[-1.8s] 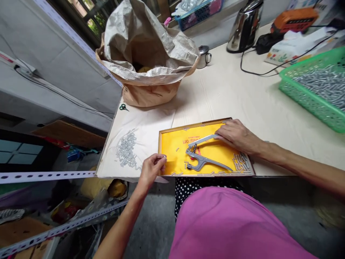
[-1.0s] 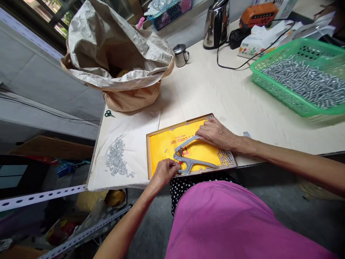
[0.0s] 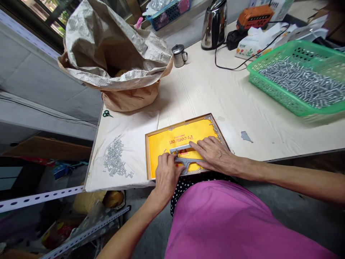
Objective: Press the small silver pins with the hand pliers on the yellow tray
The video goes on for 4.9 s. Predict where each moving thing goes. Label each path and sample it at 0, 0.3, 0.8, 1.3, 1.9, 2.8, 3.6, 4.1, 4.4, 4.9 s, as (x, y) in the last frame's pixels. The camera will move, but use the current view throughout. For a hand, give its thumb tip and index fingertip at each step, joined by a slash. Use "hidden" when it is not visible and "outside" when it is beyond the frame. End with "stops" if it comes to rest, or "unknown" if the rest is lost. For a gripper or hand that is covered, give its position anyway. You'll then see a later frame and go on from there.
grey metal hand pliers: (186, 156) (190, 155) (187, 152) (193, 146) (193, 150) (192, 151) (192, 152) (192, 153) stops
small silver pin: hidden hidden hidden hidden hidden (176, 159) (182, 163) stops
left hand: (181, 164)/(178, 155) (187, 159)/(187, 141) (185, 155)/(185, 145) (196, 157)/(196, 155) (130, 175)/(133, 179) (179, 161)/(178, 161) (183, 162)/(181, 164) stops
right hand: (195, 160)/(189, 144) (194, 156)/(185, 142) (189, 155)/(189, 148) (198, 130)/(201, 131) (207, 132)/(208, 132) (199, 131)/(202, 131) (197, 132)/(198, 132) (196, 145)/(198, 136) (200, 164)/(196, 136) (203, 161)/(195, 138)

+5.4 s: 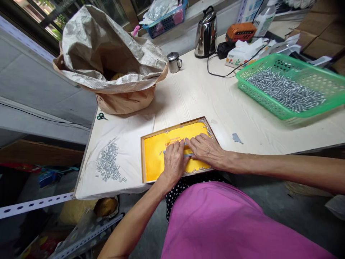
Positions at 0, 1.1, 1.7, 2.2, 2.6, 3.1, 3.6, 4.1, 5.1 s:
grey metal hand pliers: (188, 152) (191, 150) (188, 159) (187, 158) stops
small silver pin: hidden hidden hidden hidden hidden (154, 159) (177, 165) stops
left hand: (187, 155)/(186, 142) (136, 164)/(135, 169) (120, 179)/(122, 181) (133, 165)/(134, 167) (134, 164)/(135, 165) (154, 161)/(153, 160) (178, 164)/(176, 167) (177, 168)/(176, 170) (176, 168)/(176, 171)
right hand: (193, 148)/(188, 143) (202, 130)/(203, 128) (197, 140)/(198, 138) (195, 141)/(199, 139) (195, 141)/(199, 140) (193, 139)/(196, 138) (191, 139)/(194, 138) (190, 138)/(192, 137) (195, 161)/(188, 143)

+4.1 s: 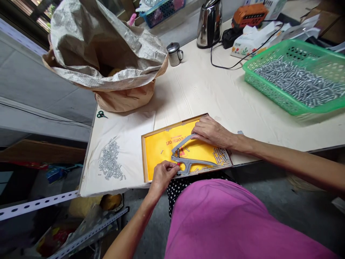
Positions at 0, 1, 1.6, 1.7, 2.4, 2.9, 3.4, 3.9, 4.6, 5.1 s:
grey metal hand pliers: (188, 156) (187, 157) (187, 152) (187, 151) (187, 143) (185, 145) (187, 148) stops
small silver pin: hidden hidden hidden hidden hidden hidden hidden (163, 160) (175, 158) (175, 159)
left hand: (179, 167)/(178, 170) (178, 167)/(177, 171) (185, 156)/(183, 140) (184, 155)/(183, 143) (188, 153)/(189, 152) (167, 157)/(165, 154) (123, 179)/(124, 181) (162, 162)/(162, 162) (174, 157)/(175, 160) (174, 159)/(175, 161)
right hand: (192, 138)/(194, 136) (197, 161)/(190, 143) (193, 147)/(184, 139) (194, 146)/(187, 142) (195, 137)/(195, 132) (203, 131)/(207, 130) (202, 133)/(205, 132) (194, 134)/(199, 134) (194, 134)/(197, 131) (190, 142)/(189, 131)

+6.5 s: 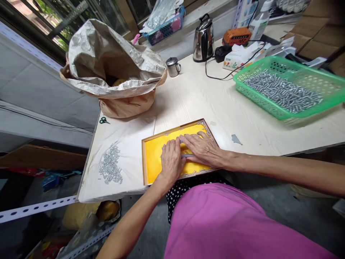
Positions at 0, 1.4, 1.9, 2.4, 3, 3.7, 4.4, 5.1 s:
grey metal hand pliers: (185, 152) (192, 155) (195, 155) (190, 154) (191, 154) (191, 155) (190, 155) (188, 157)
small silver pin: hidden hidden hidden (162, 164) (181, 163) (182, 164) (180, 162) (179, 166)
left hand: (181, 155)/(179, 139) (118, 173)/(120, 175) (119, 170)/(121, 170) (162, 165)/(162, 164) (184, 162)/(181, 165) (184, 165)/(181, 167) (180, 164)/(180, 163) (180, 165)/(178, 169)
right hand: (185, 154)/(180, 138) (206, 138)/(207, 135) (201, 138)/(206, 140) (193, 137)/(198, 137) (194, 136)/(197, 135) (201, 167)/(193, 138) (200, 159)/(193, 141) (198, 167)/(190, 141)

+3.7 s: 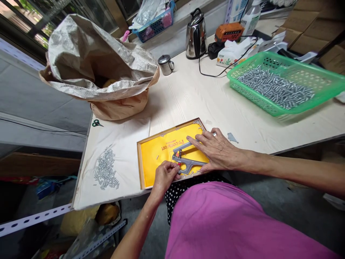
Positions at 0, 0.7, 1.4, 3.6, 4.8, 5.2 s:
left hand: (181, 166)/(178, 169) (177, 165)/(177, 165) (177, 167)/(176, 170) (113, 175)/(116, 175) (171, 167)/(171, 169) (172, 170)/(172, 173)
right hand: (197, 169)/(189, 139) (196, 160)/(189, 141) (195, 168)/(186, 142) unknown

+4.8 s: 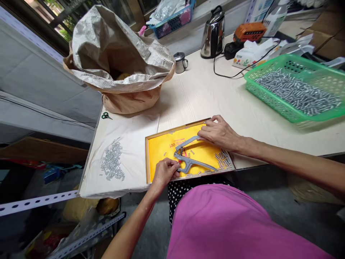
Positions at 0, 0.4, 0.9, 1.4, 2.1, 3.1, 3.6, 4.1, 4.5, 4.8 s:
grey metal hand pliers: (190, 156) (190, 158) (189, 158) (188, 159) (190, 154) (193, 149) (191, 157) stops
small silver pin: hidden hidden hidden hidden hidden hidden hidden (147, 157) (181, 165) (181, 167)
left hand: (178, 165)/(178, 167) (179, 167)/(180, 170) (180, 167)/(179, 170) (179, 167)/(179, 170) (190, 157)/(186, 144) (199, 163)/(199, 159) (118, 164)/(120, 165) (145, 160)/(146, 160) (180, 166)/(180, 167) (180, 167)/(180, 170)
right hand: (199, 136)/(203, 137) (201, 139)/(198, 140) (196, 164)/(192, 140) (198, 165)/(192, 142) (194, 153)/(187, 143) (200, 135)/(203, 135) (203, 139)/(206, 140) (200, 139)/(205, 139) (197, 139)/(202, 139) (197, 139)/(200, 140)

